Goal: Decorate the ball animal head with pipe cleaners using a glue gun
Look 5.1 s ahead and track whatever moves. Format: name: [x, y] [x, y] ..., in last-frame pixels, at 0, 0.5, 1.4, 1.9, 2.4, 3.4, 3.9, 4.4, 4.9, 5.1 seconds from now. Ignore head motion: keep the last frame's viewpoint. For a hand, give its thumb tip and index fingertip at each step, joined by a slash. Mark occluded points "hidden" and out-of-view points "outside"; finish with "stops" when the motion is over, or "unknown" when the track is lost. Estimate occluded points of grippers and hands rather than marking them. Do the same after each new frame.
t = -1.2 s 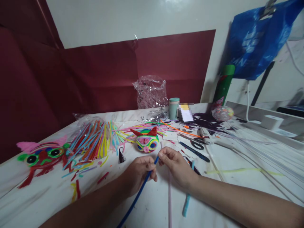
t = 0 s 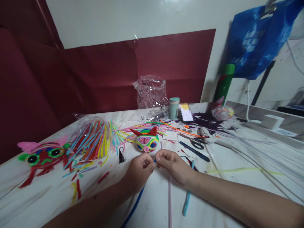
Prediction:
dark blue pipe cleaner: [138, 199] [141, 199] [133, 200] [148, 141] [145, 135] [95, 149] [100, 149] stops
left hand: [154, 165]/[151, 168] [154, 165]/[152, 169] [158, 166]/[154, 172] [138, 148]/[133, 153] [112, 150]/[109, 155] [74, 163]/[68, 170] [137, 154]/[133, 142] [150, 152]/[141, 136] [145, 158]/[135, 138] [140, 155]/[135, 141]
right hand: [155, 157]/[157, 163] [154, 159]/[158, 164] [157, 153]/[158, 160] [180, 121]/[182, 128] [185, 116]/[185, 120] [165, 146]/[169, 149] [163, 150]/[160, 140] [161, 153]/[155, 139] [161, 150]/[158, 139] [161, 148]/[159, 140]

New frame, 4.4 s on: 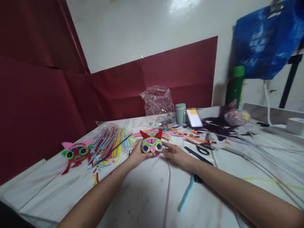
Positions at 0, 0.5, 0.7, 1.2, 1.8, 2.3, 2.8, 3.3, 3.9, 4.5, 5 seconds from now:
ball animal head with red ears: [152, 146] [153, 147] [155, 148] [154, 149] [154, 150] [152, 150] [152, 150] [153, 150] [152, 151] [151, 153] [153, 155]
left hand: [153, 154]/[147, 140] [149, 159]/[142, 141] [145, 156]/[142, 144] [151, 160]/[146, 142] [150, 154]/[147, 144] [150, 153]/[147, 143] [152, 155]/[147, 143] [152, 159]/[146, 142] [151, 157]/[147, 143] [152, 162]/[147, 144] [153, 164]/[145, 144]
right hand: [162, 154]/[158, 143] [163, 152]/[161, 143] [163, 151]/[163, 144] [162, 153]/[159, 144] [163, 155]/[159, 145] [161, 156]/[158, 145] [161, 156]/[158, 145] [161, 156]/[157, 145] [162, 154]/[158, 145] [163, 148]/[161, 147] [163, 147]/[165, 151]

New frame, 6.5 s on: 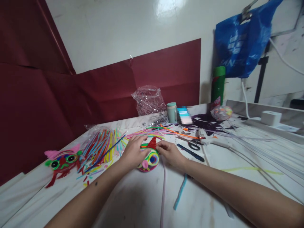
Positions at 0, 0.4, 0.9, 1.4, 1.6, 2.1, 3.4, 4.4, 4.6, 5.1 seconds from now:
ball animal head with red ears: [149, 158] [148, 159] [147, 159] [148, 160] [148, 159] [148, 160] [147, 159] [143, 155] [142, 156] [146, 150]
left hand: [148, 150]/[149, 140] [151, 147]/[152, 149] [150, 145]/[151, 148] [153, 145]/[153, 148] [153, 146]/[154, 149] [153, 146]/[154, 149] [150, 147]/[155, 141] [132, 141]/[132, 135] [128, 156]/[127, 151] [142, 159]/[140, 141]
right hand: [156, 148]/[155, 150] [156, 149]/[154, 150] [157, 149]/[152, 150] [157, 149]/[153, 152] [156, 149]/[153, 150] [157, 149]/[154, 152] [155, 149]/[153, 148] [152, 155]/[151, 145] [153, 155]/[151, 146] [156, 152]/[152, 146]

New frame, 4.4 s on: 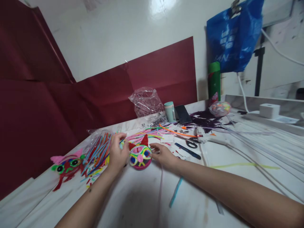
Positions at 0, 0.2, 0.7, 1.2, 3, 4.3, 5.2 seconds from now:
ball animal head with red ears: [141, 156] [140, 157] [143, 151] [147, 150] [144, 152] [145, 147] [140, 149]
left hand: [129, 143]/[128, 138] [126, 158]/[126, 153] [140, 160]/[138, 143] [129, 147]/[129, 144] unknown
right hand: [149, 155]/[148, 146] [150, 155]/[149, 147] [153, 153]/[149, 147] [156, 148]/[155, 145] [154, 157]/[153, 148] [157, 154]/[154, 156] [154, 157]/[150, 158]

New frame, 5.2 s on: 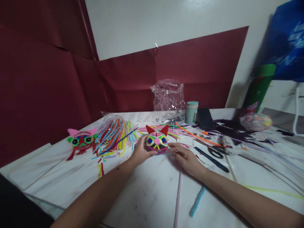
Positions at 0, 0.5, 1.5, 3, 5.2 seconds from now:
ball animal head with red ears: [157, 142] [158, 143] [162, 144] [163, 143] [163, 141]
left hand: [156, 152]/[149, 136] [152, 148]/[148, 137] [151, 146]/[148, 148] [150, 144]/[147, 149] [147, 142]/[145, 146]

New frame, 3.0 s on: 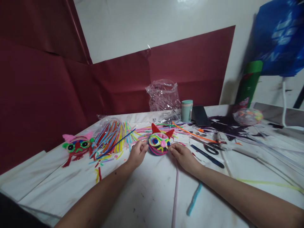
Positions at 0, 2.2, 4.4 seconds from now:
left hand: [147, 145]/[145, 150] [144, 144]/[142, 147] [147, 158]/[144, 138]
right hand: [170, 148]/[170, 153] [172, 148]/[170, 151] [167, 127]/[166, 122]

